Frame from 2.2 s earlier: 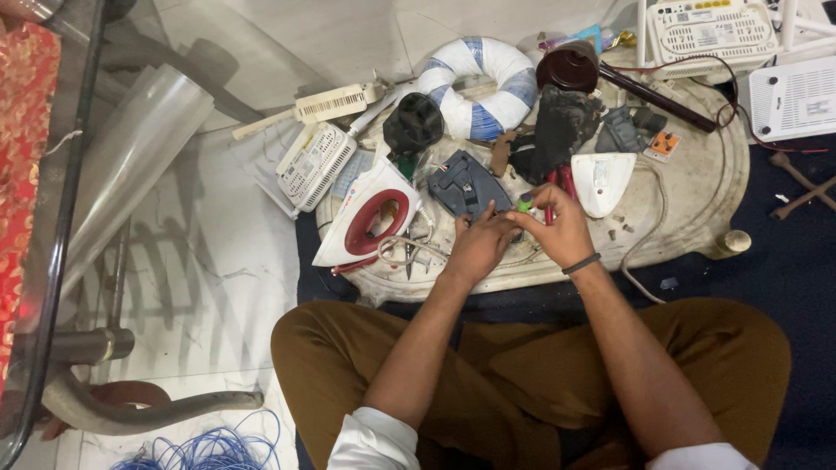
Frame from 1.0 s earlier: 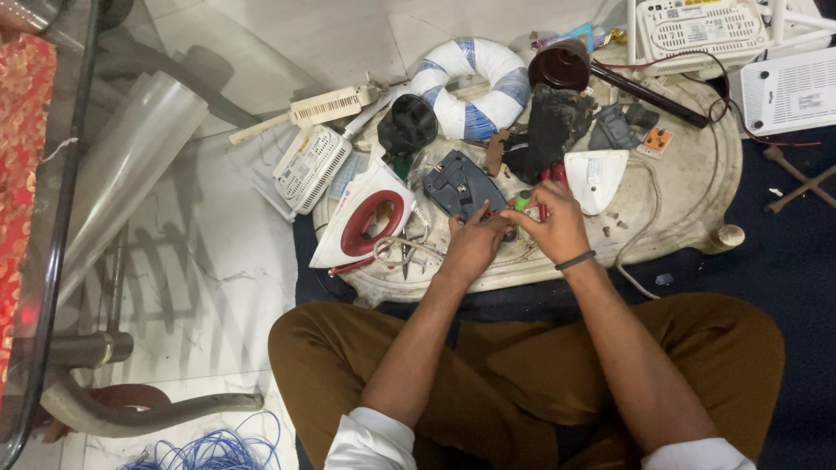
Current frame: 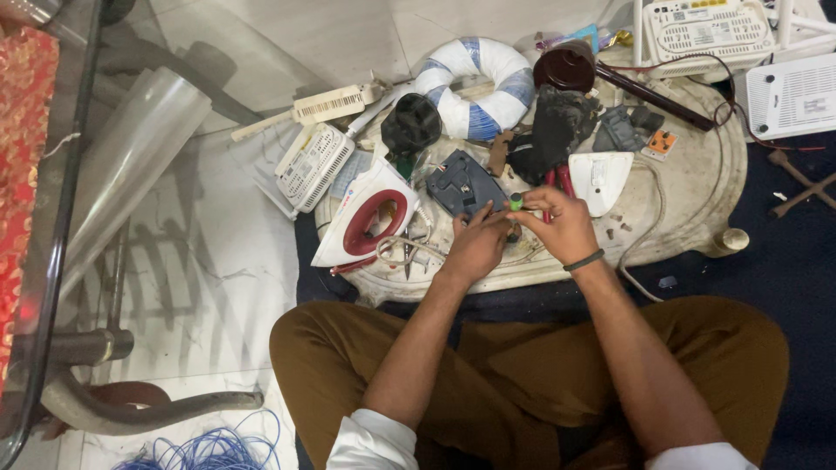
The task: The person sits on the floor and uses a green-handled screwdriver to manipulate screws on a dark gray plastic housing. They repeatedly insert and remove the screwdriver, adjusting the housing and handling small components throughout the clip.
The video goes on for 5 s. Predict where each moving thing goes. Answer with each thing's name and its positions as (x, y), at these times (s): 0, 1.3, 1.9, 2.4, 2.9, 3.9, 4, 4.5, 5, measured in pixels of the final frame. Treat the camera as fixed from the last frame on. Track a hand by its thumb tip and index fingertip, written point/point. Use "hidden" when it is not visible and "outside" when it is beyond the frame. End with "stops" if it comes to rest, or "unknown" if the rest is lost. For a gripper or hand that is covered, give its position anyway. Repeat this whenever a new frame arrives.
right hand: (513, 215)/(525, 199) (505, 221)/(522, 199) (516, 218)/(527, 192) (506, 216)/(534, 209) (510, 222)/(524, 205) (506, 221)/(516, 200) (507, 220)/(516, 199) (497, 223)/(525, 215) (510, 222)/(509, 202)

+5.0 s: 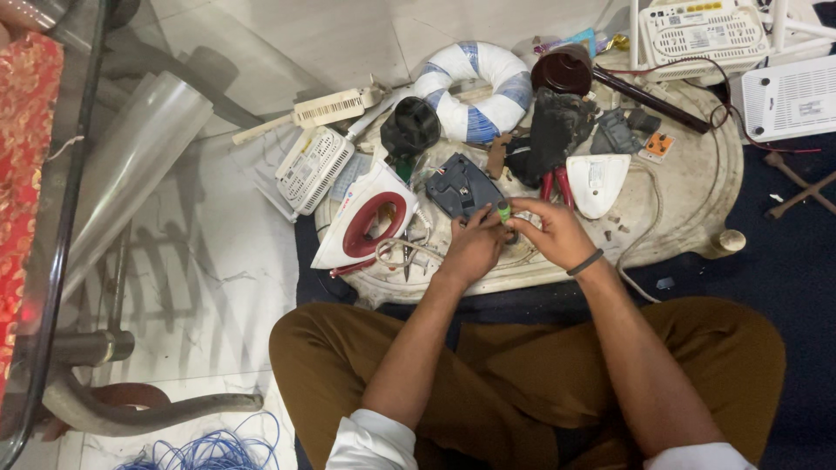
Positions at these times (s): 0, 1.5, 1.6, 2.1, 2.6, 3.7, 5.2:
green-handled screwdriver: (504, 213) (517, 214) (522, 215) (513, 210) (518, 211) (497, 224) (529, 205)
right hand: (509, 223)/(509, 203) (500, 227)/(519, 214) (501, 224)/(525, 212) (513, 221)/(512, 199) (507, 223)/(533, 209) (490, 236)/(505, 217) (507, 214)/(525, 205)

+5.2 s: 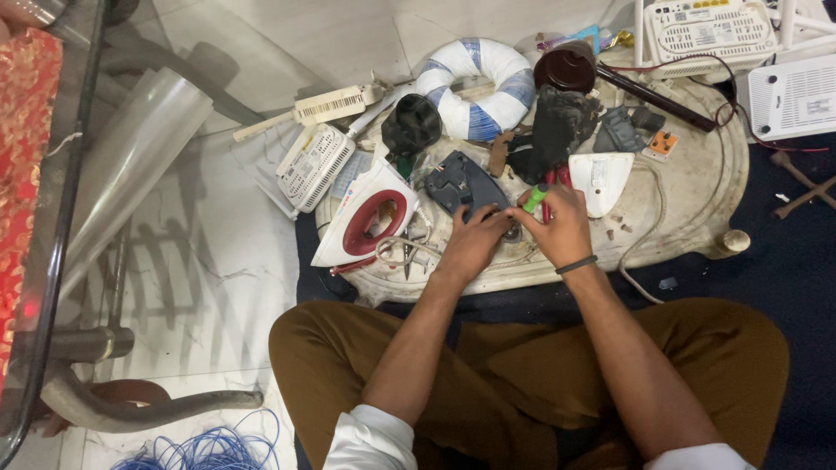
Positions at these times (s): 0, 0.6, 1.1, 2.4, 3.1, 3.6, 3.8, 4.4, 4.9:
green-handled screwdriver: (530, 204) (527, 205) (528, 202) (528, 200) (556, 185) (550, 185) (567, 177) (570, 183) (556, 186)
left hand: (495, 239)/(511, 223) (494, 240)/(510, 216) (497, 235)/(512, 217) (500, 236)/(514, 216) (498, 236)/(517, 219) (506, 243)/(520, 226) (506, 242)/(521, 228) stops
right hand: (509, 212)/(526, 203) (506, 214)/(522, 205) (510, 209)/(524, 196) (510, 208)/(527, 199) (535, 186)/(548, 174) (539, 189)/(543, 189) (557, 178)/(544, 184) (560, 179)/(549, 181) (544, 187)/(537, 188)

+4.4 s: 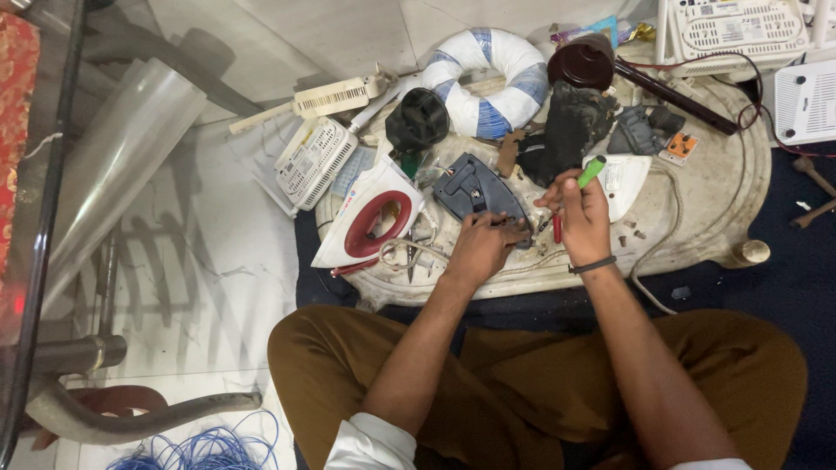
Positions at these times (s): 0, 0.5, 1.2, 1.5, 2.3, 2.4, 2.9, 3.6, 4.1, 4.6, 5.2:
green-handled screwdriver: (580, 184) (565, 188) (557, 194) (552, 197) (534, 206) (534, 207) (531, 210) (528, 220) (524, 216) (514, 223) (525, 222)
left hand: (512, 246)/(530, 235) (513, 245)/(530, 234) (512, 246)/(524, 227) (508, 243)/(514, 209) (507, 246)/(521, 234) (508, 244)/(519, 219) (506, 245)/(515, 221) (520, 247)/(519, 237) stops
right hand: (569, 180)/(558, 182) (553, 189)/(545, 189) (542, 197)/(533, 198) (538, 199)/(529, 203) (520, 212)/(515, 213) (520, 212)/(516, 212) (514, 221)/(515, 216) (503, 231)/(532, 227) (520, 230)/(507, 205) (508, 238)/(523, 222) (504, 227)/(544, 223)

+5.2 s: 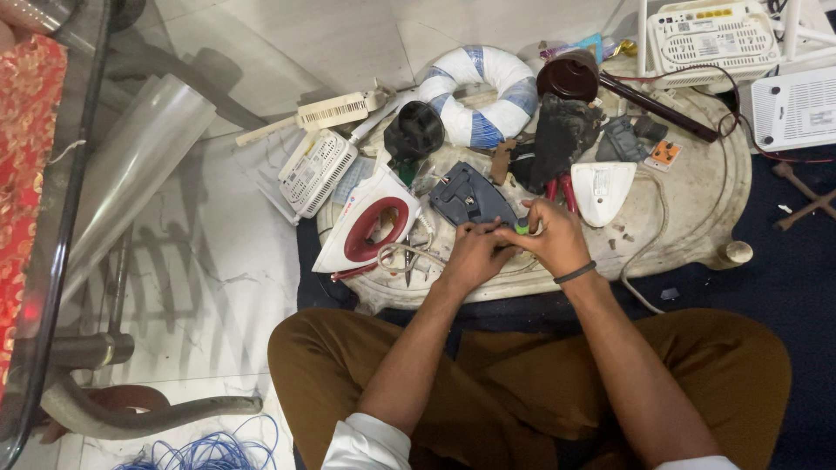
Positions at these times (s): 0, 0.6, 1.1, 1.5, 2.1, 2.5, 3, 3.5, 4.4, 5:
right hand: (501, 232)/(539, 229) (513, 242)/(500, 225) (504, 247)/(517, 228) (505, 231)/(543, 227) (500, 237)/(527, 223) (519, 245)/(506, 230) (507, 248)/(527, 231) (497, 239)/(535, 233) (509, 245)/(524, 230) (505, 239)/(533, 230)

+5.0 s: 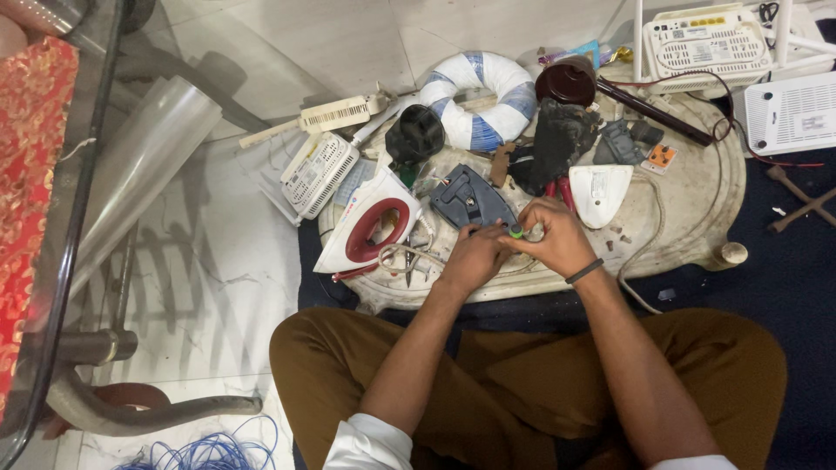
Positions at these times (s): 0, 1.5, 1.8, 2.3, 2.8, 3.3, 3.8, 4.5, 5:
right hand: (504, 241)/(532, 232) (501, 236)/(537, 230) (503, 244)/(523, 222) (515, 245)/(523, 228) (508, 241)/(531, 231) (516, 247)/(509, 215) (512, 238)/(534, 227) (519, 237)/(505, 210) (515, 235)/(529, 214)

